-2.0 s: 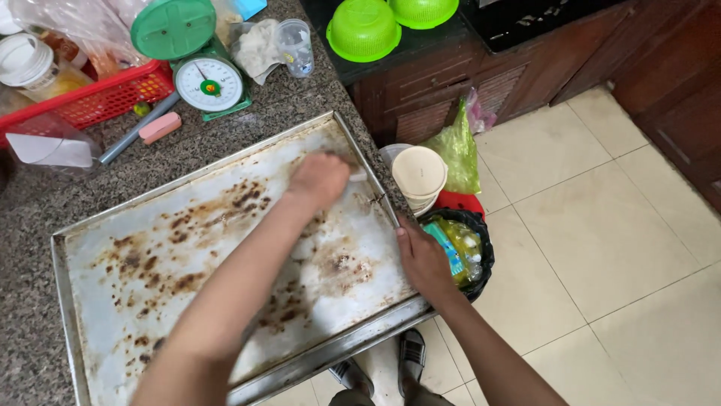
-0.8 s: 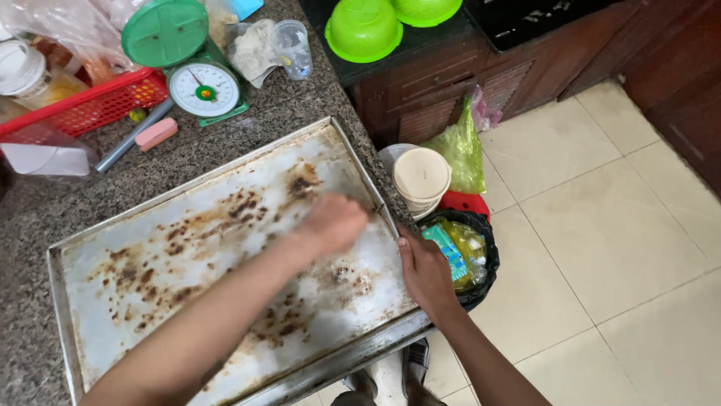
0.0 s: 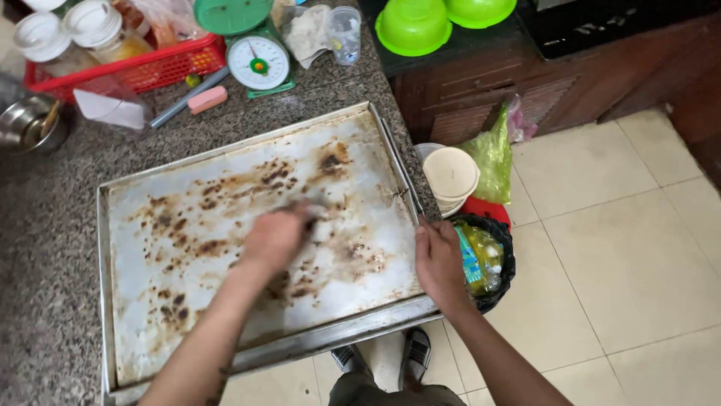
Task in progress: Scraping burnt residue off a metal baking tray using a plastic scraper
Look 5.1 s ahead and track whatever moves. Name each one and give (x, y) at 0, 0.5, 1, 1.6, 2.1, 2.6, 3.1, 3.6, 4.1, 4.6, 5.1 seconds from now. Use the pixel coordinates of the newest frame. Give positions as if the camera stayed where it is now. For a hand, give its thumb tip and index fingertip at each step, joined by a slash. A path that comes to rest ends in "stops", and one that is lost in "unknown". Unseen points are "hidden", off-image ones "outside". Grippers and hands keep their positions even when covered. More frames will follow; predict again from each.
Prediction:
white plastic scraper: (312, 213) (299, 256) (369, 250) (316, 267) (334, 248) (206, 240) (386, 243) (383, 249) (488, 229) (524, 249) (540, 230)
metal baking tray with dark burnt spots: (259, 235) (243, 240) (240, 242) (243, 240) (250, 238) (250, 238) (242, 245) (239, 247) (244, 228) stops
left hand: (308, 226)/(311, 214) (308, 284)/(293, 268) (375, 257)/(349, 238) (324, 251)/(304, 237) (348, 251)/(334, 239) (209, 229)/(191, 224) (396, 254)/(378, 234) (382, 240)/(371, 225) (503, 217)/(489, 204) (528, 239)/(508, 225) (546, 228)/(532, 202)
right hand: (422, 230)/(417, 219) (412, 253)/(403, 227) (413, 251)/(401, 227) (413, 250)/(405, 226) (416, 248)/(413, 225) (414, 248)/(410, 224) (415, 251)/(405, 227) (423, 251)/(411, 231) (570, 285)/(527, 265) (594, 264)/(558, 237) (570, 248)/(554, 229)

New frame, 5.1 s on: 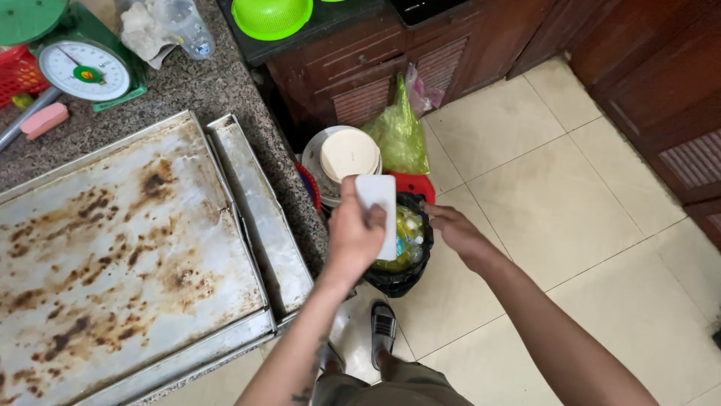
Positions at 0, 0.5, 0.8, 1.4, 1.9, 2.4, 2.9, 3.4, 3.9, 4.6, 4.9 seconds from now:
white plastic scraper: (377, 214) (427, 196) (434, 194) (414, 218) (387, 206) (375, 219) (355, 221) (158, 309) outside outside outside
metal baking tray with dark burnt spots: (96, 259) (96, 259) (96, 259) (96, 259) (96, 259) (96, 259) (96, 259) (96, 259) (103, 273) outside outside
left hand: (380, 212)/(369, 187) (429, 217)/(422, 196) (431, 217)/(426, 194) (416, 207)/(410, 185) (391, 196)/(381, 174) (381, 210)/(371, 186) (351, 213)/(340, 187) (146, 303)/(138, 298) outside outside outside
right hand: (433, 221)/(423, 204) (437, 238)/(430, 204) (447, 232)/(439, 212) (458, 205)/(437, 200) (443, 219)/(427, 217) (429, 214)/(435, 217) (429, 199)/(434, 202) (265, 224)/(277, 218) (235, 214)/(258, 218) (119, 337)/(113, 315) outside

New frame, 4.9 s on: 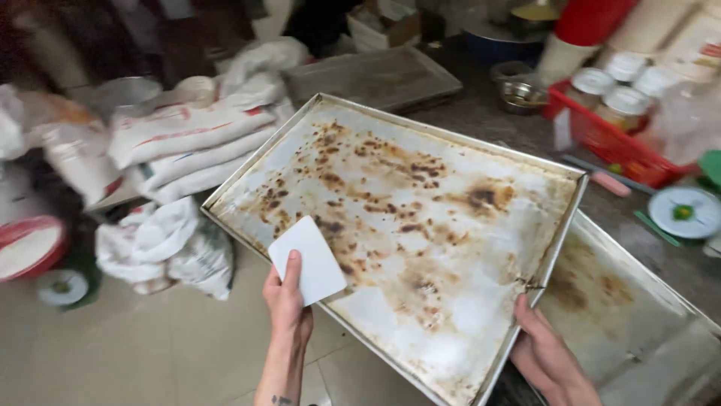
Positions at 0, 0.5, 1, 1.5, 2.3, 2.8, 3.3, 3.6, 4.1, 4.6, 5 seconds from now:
white plastic scraper: (308, 261) (288, 330) outside outside outside outside (135, 159) (279, 164) (515, 177) (710, 214) outside
metal baking tray with dark burnt spots: (400, 226) (389, 272) (385, 320) outside outside outside hidden hidden hidden hidden hidden
metal baking tray with three brown patches: (608, 316) (608, 316) (608, 316) (608, 316) (608, 316) (608, 316) (608, 316) (608, 316) (608, 316) (608, 316) outside
left hand: (295, 256)/(297, 250) (273, 327)/(276, 310) outside outside outside outside (125, 159)/(137, 146) (269, 161)/(281, 152) (515, 167)/(523, 161) outside outside
right hand: (518, 300)/(494, 280) (513, 302)/(496, 287) (499, 338)/(482, 315) (131, 203)/(129, 195) outside outside (186, 159)/(178, 164) (411, 238)/(387, 261) outside outside outside

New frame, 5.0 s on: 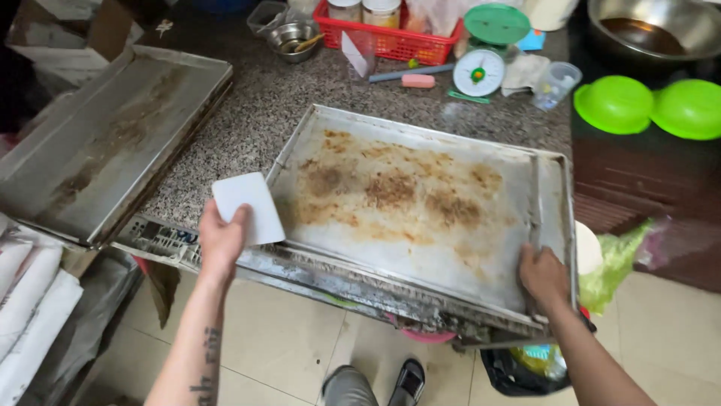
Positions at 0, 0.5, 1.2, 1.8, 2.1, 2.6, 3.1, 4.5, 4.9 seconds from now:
white plastic scraper: (249, 210) (263, 173) (417, 221) (334, 157) (456, 197) (379, 149) (312, 109) (339, 115) (400, 132)
left hand: (254, 207)/(237, 202) (252, 186)/(257, 178) (405, 239)/(408, 223) (330, 166)/(322, 171) (442, 212)/(452, 198) (361, 167)/(365, 155) (303, 121)/(303, 121) (333, 130)/(329, 133) (402, 140)/(398, 151)
right hand: (525, 243)/(541, 249) (546, 235)/(546, 244) stops

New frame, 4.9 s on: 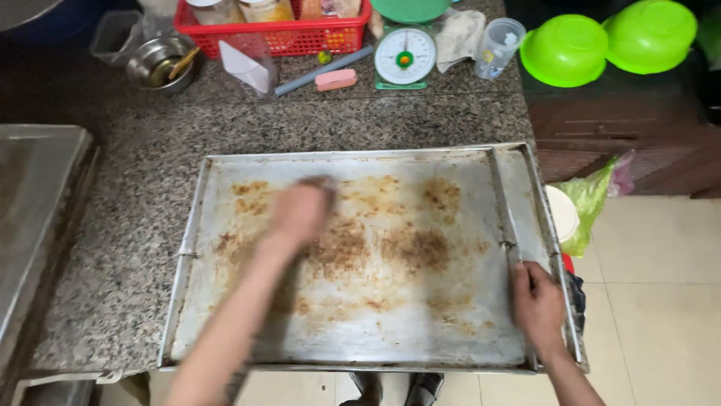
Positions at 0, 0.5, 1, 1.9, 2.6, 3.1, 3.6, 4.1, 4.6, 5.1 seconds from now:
white plastic scraper: (321, 185) (387, 169) (475, 192) (478, 298) (369, 315) (471, 314) (481, 326) (486, 288) (633, 308) (670, 343)
metal baking tray with three brown patches: (349, 254) (338, 259) (329, 251) (340, 249) (312, 254) (306, 252) (313, 251) (311, 239) stops
left hand: (325, 196)/(325, 209) (380, 174)/(377, 171) (460, 201)/(474, 200) (458, 309)/(472, 293) (376, 314)/(350, 286) (477, 328)/(458, 300) (488, 312)/(470, 281) (487, 283)/(475, 259) (638, 297)/(635, 274) (687, 334)/(657, 310)
right hand: (519, 267)/(514, 272) (517, 268)/(513, 267) (520, 269)/(513, 270) (525, 265)/(517, 276) (497, 290)/(488, 291) (501, 328)/(489, 303) (514, 331)/(498, 295) (515, 316)/(499, 296) outside/(716, 389) outside

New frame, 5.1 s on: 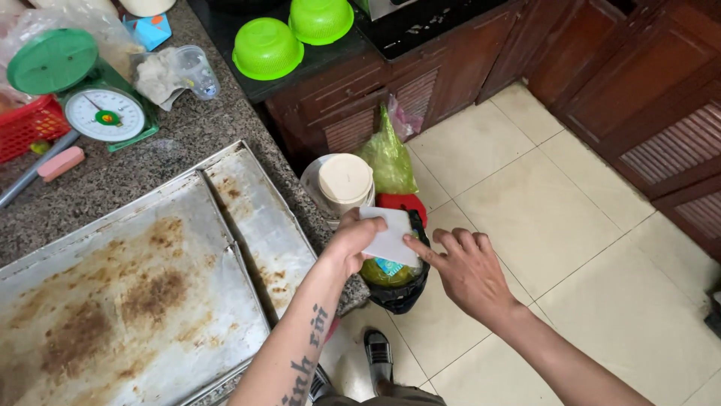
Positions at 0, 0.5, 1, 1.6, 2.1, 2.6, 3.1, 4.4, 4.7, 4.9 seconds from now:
white plastic scraper: (390, 235) (391, 215) (425, 190) (422, 189) (410, 211) (373, 209) (247, 258) outside outside outside
metal baking tray with three brown patches: (96, 321) (96, 321) (96, 321) (96, 321) (96, 321) (96, 321) (96, 321) outside outside outside
left hand: (388, 223)/(378, 215) (396, 213)/(383, 188) (423, 212)/(419, 186) (425, 213)/(419, 190) (411, 199)/(404, 180) (371, 198)/(357, 172) (240, 248)/(218, 229) outside outside outside
right hand: (445, 256)/(408, 239) (444, 233)/(428, 212) (449, 231)/(436, 208) (443, 234)/(425, 202) (454, 209)/(434, 205) (429, 211)/(434, 214) (369, 215)/(385, 214) outside outside outside

